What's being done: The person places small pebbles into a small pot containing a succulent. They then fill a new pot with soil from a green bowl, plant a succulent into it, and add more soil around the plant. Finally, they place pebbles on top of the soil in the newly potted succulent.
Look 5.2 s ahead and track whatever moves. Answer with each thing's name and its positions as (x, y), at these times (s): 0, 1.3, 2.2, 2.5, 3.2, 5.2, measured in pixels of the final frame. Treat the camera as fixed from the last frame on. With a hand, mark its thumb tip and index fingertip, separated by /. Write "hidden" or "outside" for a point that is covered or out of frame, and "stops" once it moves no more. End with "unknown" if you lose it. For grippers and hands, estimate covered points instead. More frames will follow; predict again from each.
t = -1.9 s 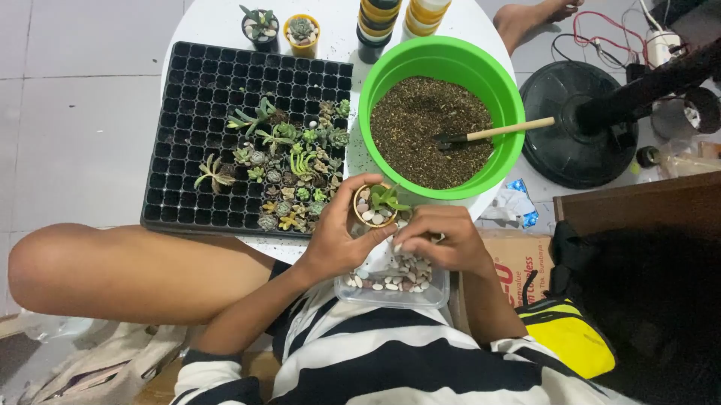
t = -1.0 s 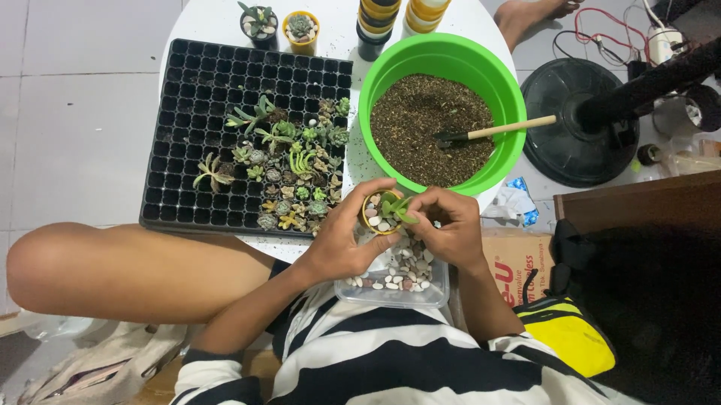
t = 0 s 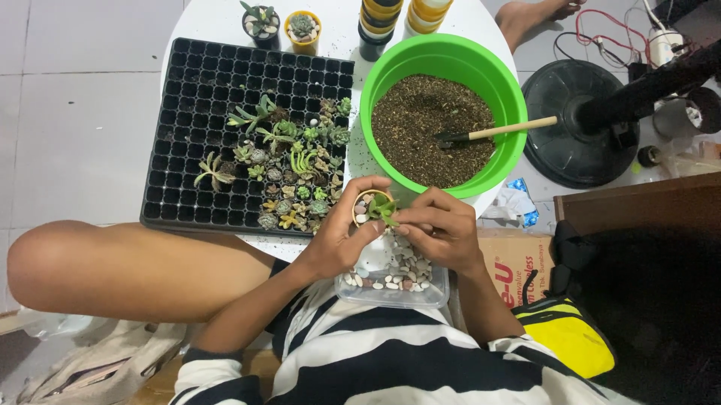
small yellow pot with green succulent: (374, 210) (369, 203) (368, 207) (369, 207) (369, 207) (362, 201)
left hand: (381, 221)/(387, 181) (378, 234)/(380, 164) (380, 225)/(374, 182) (381, 227)/(379, 184) (379, 225)/(373, 187) (376, 227)/(369, 180)
right hand: (398, 222)/(393, 216) (385, 251)/(383, 242) (385, 246)/(394, 240) (383, 266)/(392, 253) (378, 279)/(381, 270) (592, 70)/(595, 69)

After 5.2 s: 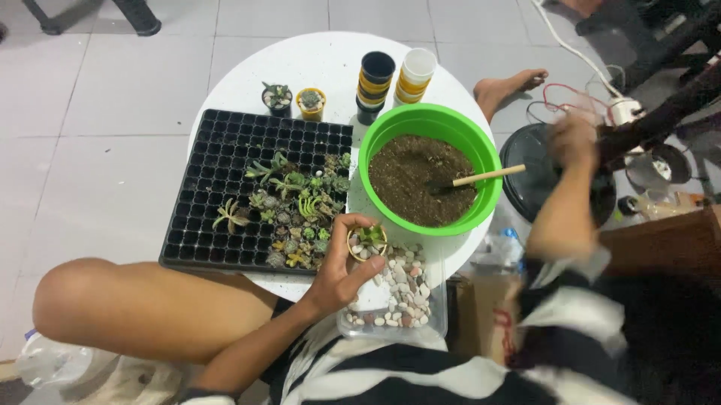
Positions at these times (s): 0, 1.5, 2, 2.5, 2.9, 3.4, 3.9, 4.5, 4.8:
small yellow pot with green succulent: (367, 242) (365, 248) (364, 246) (368, 252) (370, 255) (370, 256) (370, 254) stops
right hand: (565, 124)/(567, 123) (395, 310)/(388, 298) (403, 293)/(399, 299) (400, 250)/(397, 244) (395, 250)/(391, 246) stops

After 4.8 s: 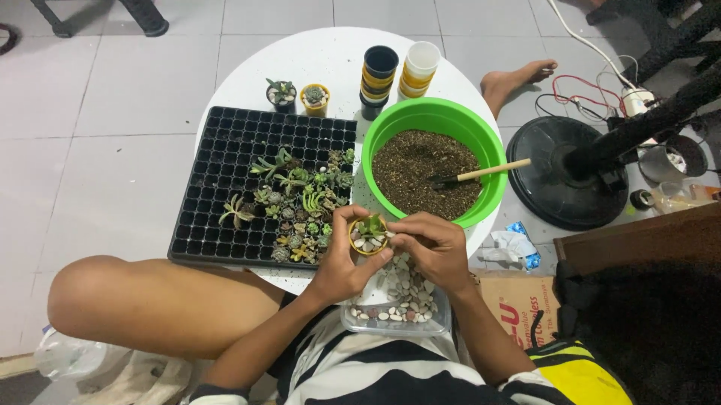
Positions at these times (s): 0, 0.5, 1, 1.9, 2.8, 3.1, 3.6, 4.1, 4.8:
left hand: (382, 249)/(362, 214) (386, 253)/(367, 220) (387, 253)/(368, 219) (386, 253)/(368, 220) (387, 254)/(365, 217) (388, 258)/(361, 216) (387, 250)/(362, 216) (391, 258)/(360, 215) (389, 255)/(370, 227)
right hand: (393, 235)/(391, 226) (389, 237)/(386, 229) (389, 235)/(384, 231) (385, 233)/(380, 232) (386, 235)/(383, 235) (418, 244)/(410, 239) (396, 297)/(391, 290) (409, 265)/(401, 264) (392, 228)/(386, 221)

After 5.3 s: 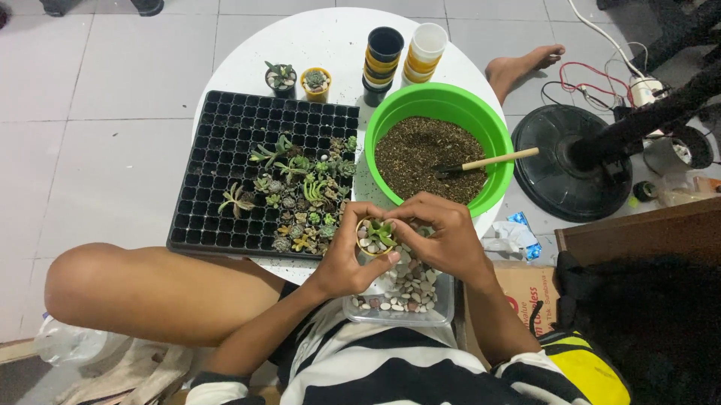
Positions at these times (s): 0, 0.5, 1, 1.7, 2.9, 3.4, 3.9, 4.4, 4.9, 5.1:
small yellow pot with green succulent: (376, 236) (376, 236) (371, 228) (377, 232) (375, 229) (382, 226) (372, 107) (335, 51) (340, 78) (341, 83)
left hand: (392, 250)/(376, 217) (396, 250)/(377, 225) (383, 243)/(364, 202) (376, 243)/(363, 205) (375, 250)/(362, 201) (381, 256)/(363, 195) (345, 233)/(308, 179) (264, 207)/(204, 172) stops
right hand: (391, 223)/(385, 218) (389, 223)/(389, 219) (394, 228)/(389, 223) (391, 227)/(387, 214) (392, 240)/(387, 198) (383, 252)/(364, 191) (378, 132)/(338, 71) (346, 75)/(304, 31) (350, 91)/(328, 55) (354, 93)/(331, 62)

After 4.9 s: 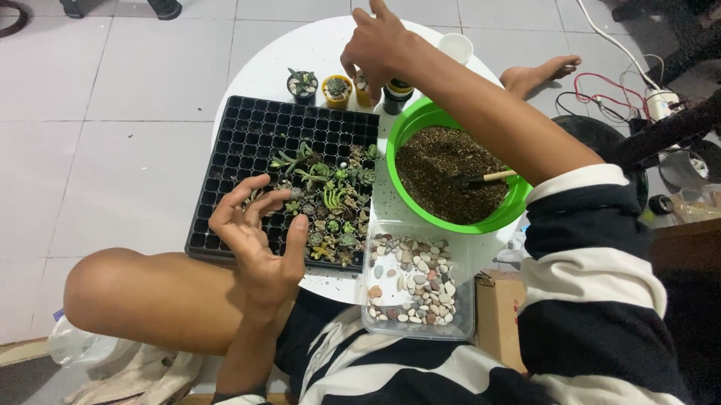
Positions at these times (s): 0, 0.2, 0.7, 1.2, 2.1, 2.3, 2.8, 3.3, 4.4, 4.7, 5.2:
small black plastic pot: (416, 53) (416, 53) (416, 53) (416, 53) (411, 51) (413, 51) (418, 39) (471, 161) (438, 186) stops
small shovel with wooden handle: (497, 175) (497, 175) (497, 175) (497, 175) (497, 175) (497, 175) (497, 175) hidden (478, 177) (473, 164) (442, 158)
left hand: (300, 221)/(248, 188) (300, 223)/(248, 189) (306, 221)/(255, 188) (312, 240)/(320, 270) (307, 238)/(330, 246) (309, 240)/(331, 247) (317, 238)/(336, 244) (413, 226)/(411, 173) (428, 201)/(430, 162) (431, 203)/(429, 157) (432, 203)/(437, 159)
right hand: (374, 103)/(354, 67) (378, 106)/(356, 74) (374, 115)/(358, 76) (395, 78)/(373, 23) (417, 86)/(406, 40) (419, 84)/(407, 41) (416, 72)/(408, 23) (474, 190)/(449, 139) (494, 183)/(495, 178) (489, 167)/(495, 158) (455, 160)/(461, 154)

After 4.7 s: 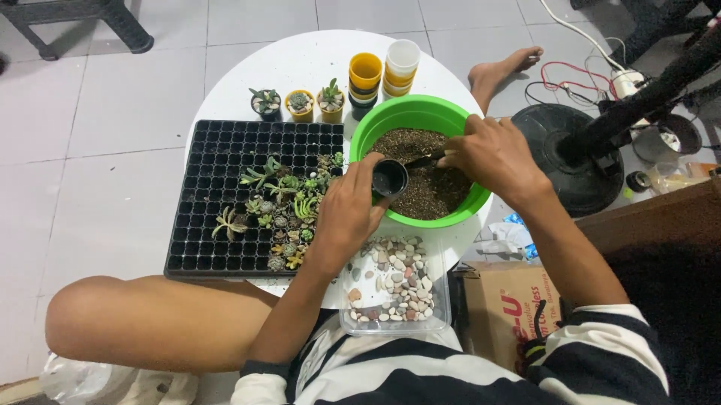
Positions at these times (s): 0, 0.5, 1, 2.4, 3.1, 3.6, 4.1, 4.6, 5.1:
small shovel with wooden handle: (437, 158) (408, 155) (414, 174) (421, 161) (434, 182) (453, 163) (462, 141) (446, 142) (428, 169)
left hand: (391, 198)/(381, 154) (393, 198)/(389, 155) (397, 192)/(380, 151) (394, 204)/(387, 156) (390, 194)/(395, 156) (392, 198)/(376, 149) (391, 201)/(383, 154) (390, 201)/(384, 154) (396, 196)/(387, 170)
right hand: (446, 158)/(451, 148) (414, 154)/(420, 149) (415, 180)/(415, 173) (427, 154)/(452, 149) (425, 189)/(429, 182) (445, 167)/(444, 162) (457, 150)/(468, 135) (447, 135)/(481, 141) (424, 172)/(427, 168)

